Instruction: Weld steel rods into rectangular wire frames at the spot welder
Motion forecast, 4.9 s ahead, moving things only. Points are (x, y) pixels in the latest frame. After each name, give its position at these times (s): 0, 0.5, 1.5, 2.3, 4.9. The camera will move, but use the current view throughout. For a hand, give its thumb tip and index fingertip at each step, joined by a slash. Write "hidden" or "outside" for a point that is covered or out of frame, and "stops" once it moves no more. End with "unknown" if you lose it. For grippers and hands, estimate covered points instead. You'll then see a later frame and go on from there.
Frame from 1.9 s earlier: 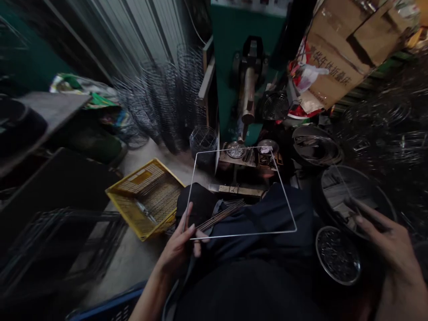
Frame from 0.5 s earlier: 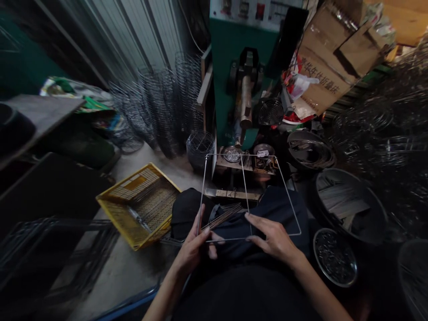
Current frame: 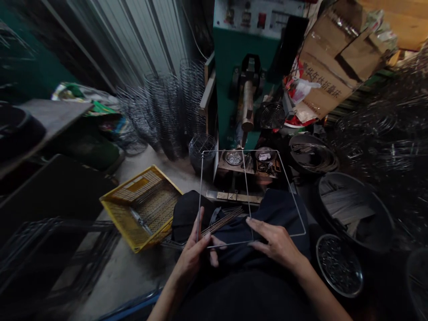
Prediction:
rectangular wire frame: (249, 194) (248, 193) (241, 142) (235, 127) hidden
short steel rod: (247, 191) (248, 191) (242, 141) (235, 125) hidden
left hand: (210, 233)/(201, 211) (210, 233)/(201, 209) (215, 166)/(207, 154) (214, 147)/(205, 138) unknown
right hand: (254, 243)/(246, 220) (254, 241)/(246, 218) (246, 173)/(245, 157) (248, 148)/(248, 139) (345, 253)/(344, 252)

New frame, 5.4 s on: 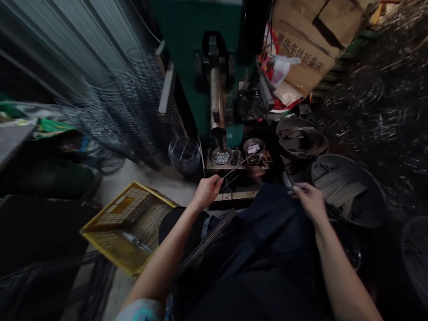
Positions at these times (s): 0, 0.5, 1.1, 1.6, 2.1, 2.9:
rectangular wire frame: (237, 171) (236, 172) (228, 169) (223, 163) (217, 161) (216, 161)
small metal piece: (291, 188) (247, 173) (231, 170) (225, 164) (221, 161) (221, 159)
left hand: (221, 180)/(221, 187) (222, 183)/(221, 191) (214, 187)/(215, 193) (208, 187)/(211, 191) (205, 183)/(208, 188) (205, 179)/(208, 183)
right hand: (295, 188)/(294, 188) (247, 175)/(246, 177) (232, 169)/(234, 174) (226, 164)/(229, 168) (222, 160)/(226, 164) (223, 157)/(226, 161)

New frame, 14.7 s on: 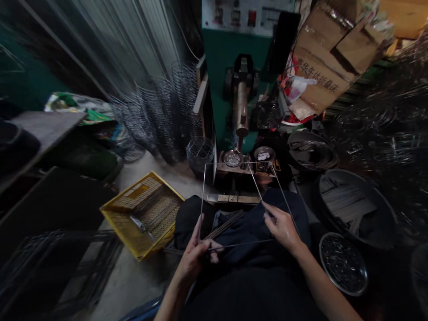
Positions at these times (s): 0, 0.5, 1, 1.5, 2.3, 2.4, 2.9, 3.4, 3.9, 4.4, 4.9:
rectangular wire frame: (245, 203) (250, 203) (247, 202) (245, 210) (245, 205) (246, 203) (246, 202) (247, 198) (249, 196) (246, 192) (236, 138)
short steel rod: (257, 189) (239, 193) (243, 197) (241, 206) (247, 201) (247, 201) (247, 198) (247, 196) (247, 194) (246, 190) (234, 137)
left hand: (210, 239)/(202, 217) (214, 241)/(205, 218) (204, 259)/(200, 224) (197, 266)/(193, 228) (206, 255)/(196, 224) (207, 254)/(197, 223) (208, 250)/(199, 221) (210, 247)/(200, 218) (211, 245)/(200, 217) (213, 239)/(203, 213) (210, 168)/(205, 154)
right hand: (267, 215)/(261, 202) (251, 220)/(245, 205) (253, 233)/(247, 215) (254, 255)/(246, 227) (258, 253)/(247, 223) (258, 253)/(247, 223) (259, 250)/(247, 222) (260, 246)/(248, 220) (260, 245)/(248, 219) (257, 237)/(247, 216) (244, 166)/(244, 151)

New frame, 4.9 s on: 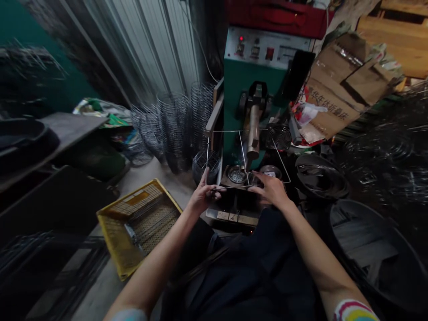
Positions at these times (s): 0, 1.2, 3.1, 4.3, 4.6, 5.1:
rectangular wire frame: (245, 159) (244, 150) (250, 191) (241, 182) stops
short steel rod: (243, 158) (241, 149) hidden hidden hidden hidden
small metal piece: hidden hidden (372, 310) (244, 185) (244, 183) (244, 180)
left hand: (215, 187)/(212, 171) (216, 172)/(212, 159) (237, 198)/(233, 198) (226, 199)/(228, 202) (226, 197)/(228, 200) (227, 194)/(230, 197)
right hand: (251, 188)/(252, 172) (274, 163)/(278, 158) (374, 299)/(379, 311) (244, 184)/(244, 191) (245, 183)/(245, 188) (246, 179)/(247, 185)

